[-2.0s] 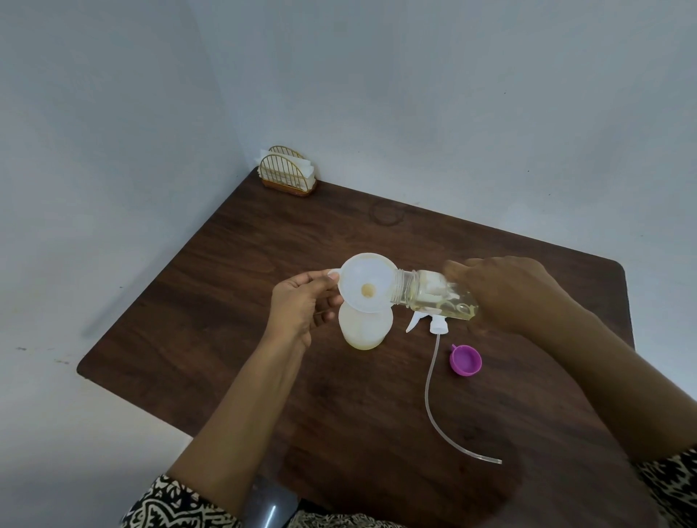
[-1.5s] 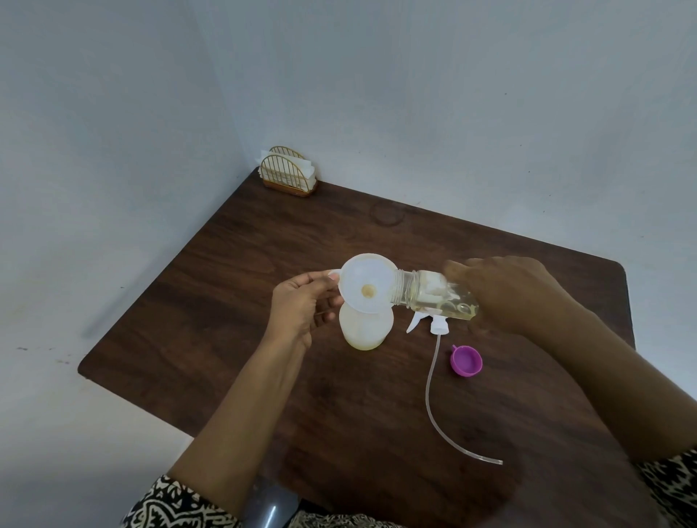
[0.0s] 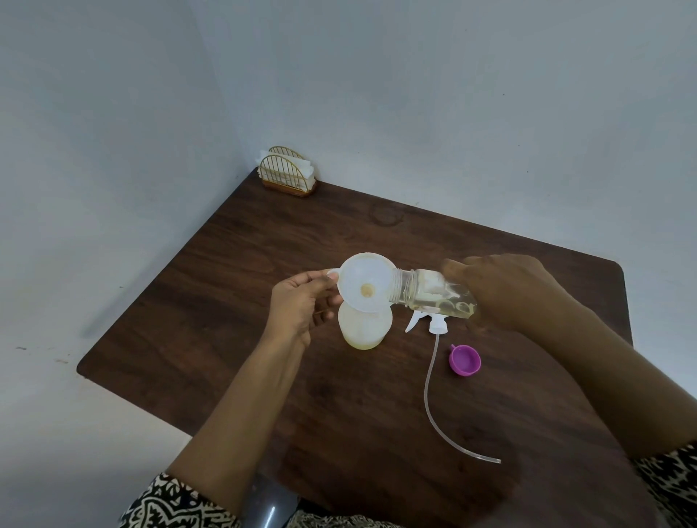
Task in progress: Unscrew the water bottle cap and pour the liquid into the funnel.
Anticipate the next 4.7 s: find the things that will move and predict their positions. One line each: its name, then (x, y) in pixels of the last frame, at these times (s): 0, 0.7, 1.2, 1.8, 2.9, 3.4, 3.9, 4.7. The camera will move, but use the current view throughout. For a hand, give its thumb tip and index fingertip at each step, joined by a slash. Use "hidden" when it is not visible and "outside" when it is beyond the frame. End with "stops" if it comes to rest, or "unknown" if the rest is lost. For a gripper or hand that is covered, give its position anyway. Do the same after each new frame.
clear water bottle: (466, 299) (466, 299) (465, 299) (465, 298) (444, 328) (436, 332) (462, 307) (467, 298)
right hand: (461, 296)/(442, 265) (458, 296)/(441, 262) (461, 298)/(442, 264) (458, 300)/(440, 263) (426, 353)/(431, 311) (416, 356)/(419, 305) (458, 312)/(445, 278) (455, 298)/(437, 264)

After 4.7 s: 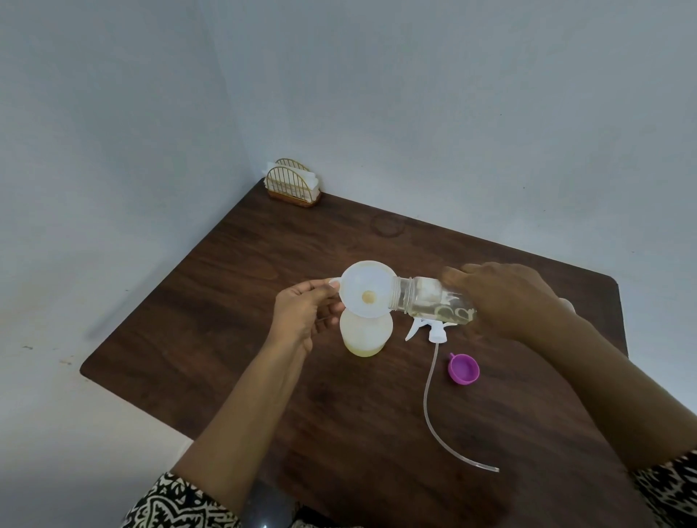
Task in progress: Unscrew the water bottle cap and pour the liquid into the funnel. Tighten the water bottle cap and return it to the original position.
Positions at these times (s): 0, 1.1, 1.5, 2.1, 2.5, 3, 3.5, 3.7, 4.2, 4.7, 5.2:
clear water bottle: (466, 305) (446, 338) (458, 310) (429, 233) (380, 238) (356, 250) (349, 239) (334, 226) (258, 227) (216, 230) (215, 229)
purple bottle cap: (463, 369) (463, 369) (463, 369) (463, 369) (463, 369) (465, 371) (462, 342) (466, 253) (246, 40) (169, 112) (166, 127)
left hand: (339, 283)/(339, 282) (339, 284)/(339, 282) (340, 282)/(341, 280) (374, 254)/(339, 217) (409, 243)/(393, 212) (388, 246)/(367, 220) (373, 236)/(360, 212) (359, 223)/(346, 197) (281, 211)/(264, 193) (242, 219)/(230, 197) (240, 223)/(231, 201)
right hand: (454, 305)/(438, 272) (430, 353)/(444, 307) (427, 330)/(452, 276) (386, 259)/(420, 199) (351, 258)/(387, 211) (464, 365)/(467, 337) (456, 346)/(465, 328) (443, 262)/(451, 233) (252, 35)/(265, 35) (186, 149)/(164, 95) (126, 91)/(237, 125)

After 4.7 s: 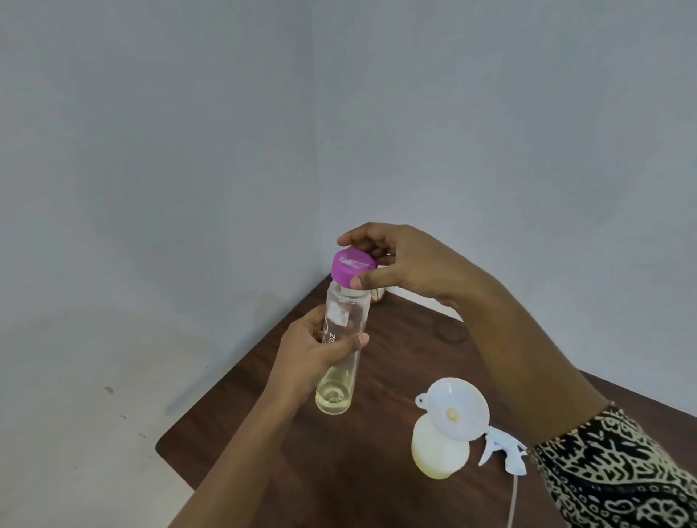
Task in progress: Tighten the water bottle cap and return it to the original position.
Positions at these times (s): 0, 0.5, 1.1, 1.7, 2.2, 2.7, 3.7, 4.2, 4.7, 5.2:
clear water bottle: (342, 343) (336, 340) (339, 344) (343, 340) (356, 336) (367, 330) (386, 330) (396, 290) (407, 286) (405, 281)
purple bottle cap: (354, 268) (342, 275) (347, 287) (355, 288) (371, 284) (386, 276) (397, 271) (399, 255) (410, 257) (410, 252)
left hand: (368, 338)/(353, 315) (361, 339)/(351, 317) (367, 344)/(356, 318) (369, 340)/(359, 313) (383, 339)/(373, 310) (395, 331)/(383, 304) (409, 330)/(399, 304) (415, 285)/(397, 279) (421, 285)/(403, 275) (417, 289)/(399, 270)
right hand: (350, 287)/(337, 245) (318, 246)/(378, 266) (346, 297)/(352, 276) (331, 268)/(382, 267) (347, 246)/(398, 272) (354, 262)/(405, 269) (390, 286)/(378, 245) (482, 342)/(485, 331) (445, 405)/(471, 373) (446, 406)/(471, 374)

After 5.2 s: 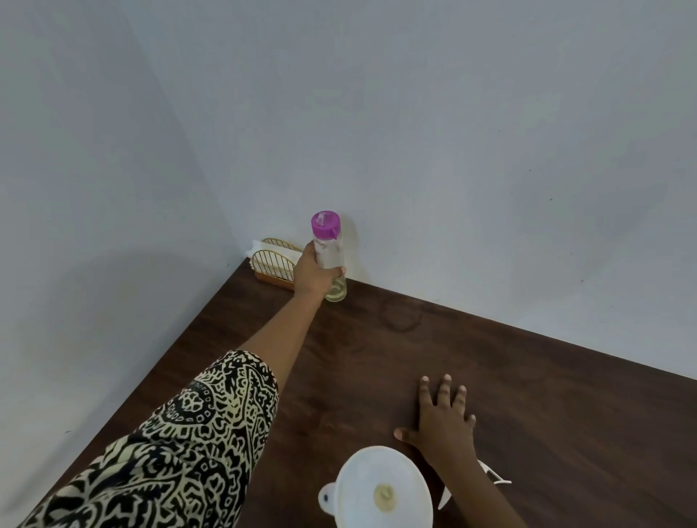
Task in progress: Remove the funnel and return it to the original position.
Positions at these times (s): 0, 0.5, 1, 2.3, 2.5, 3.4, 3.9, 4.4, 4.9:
white plastic funnel: (383, 493) (383, 493) (384, 494) (389, 470) (385, 471) (403, 407) (392, 359) (389, 325) (408, 294)
left hand: (346, 271)/(323, 247) (304, 437)/(311, 421) outside/(347, 452) outside/(374, 468) outside/(374, 470) (331, 439)/(336, 412) (349, 352)/(349, 338) (351, 315)/(357, 309) (383, 523)/(372, 417)
right hand: (395, 425)/(425, 372) (417, 392)/(413, 381) (314, 498)/(290, 506) (441, 468)/(432, 473) (435, 468)/(426, 473) (458, 416)/(453, 420) (446, 368)/(432, 382) (396, 332)/(380, 332) (425, 278)/(429, 275)

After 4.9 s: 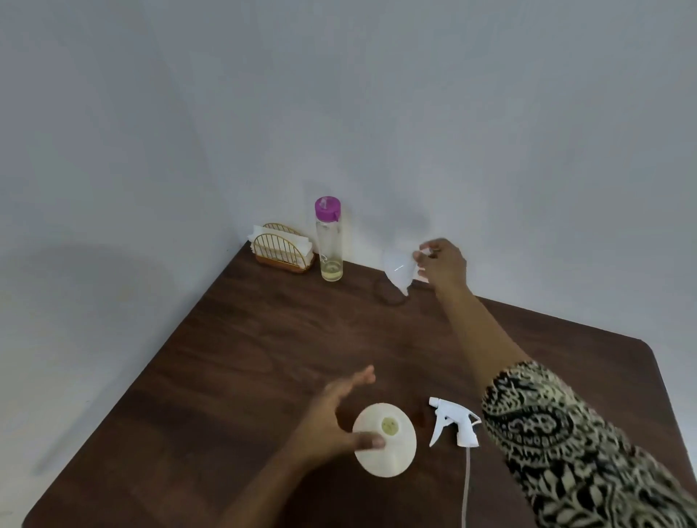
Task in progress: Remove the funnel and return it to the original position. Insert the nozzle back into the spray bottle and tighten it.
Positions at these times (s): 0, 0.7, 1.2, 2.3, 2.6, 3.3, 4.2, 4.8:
white plastic funnel: (402, 269) (390, 287) (396, 294) stops
white spray nozzle with tube: (456, 417) (456, 417) (456, 417) (547, 311) (560, 284) (571, 304) (448, 355) (384, 398)
left hand: (390, 444)/(376, 367) (400, 471)/(384, 401) (402, 476)/(386, 403) (399, 468)/(381, 407) (400, 471)/(384, 411) (400, 467)/(381, 408) stops
right hand: (417, 255)/(420, 252) (399, 275)/(394, 268) (444, 349)/(451, 343) (545, 327)/(539, 337) (547, 292)/(536, 299) (551, 314)/(543, 324) (447, 393)/(457, 365) (392, 424)/(386, 396)

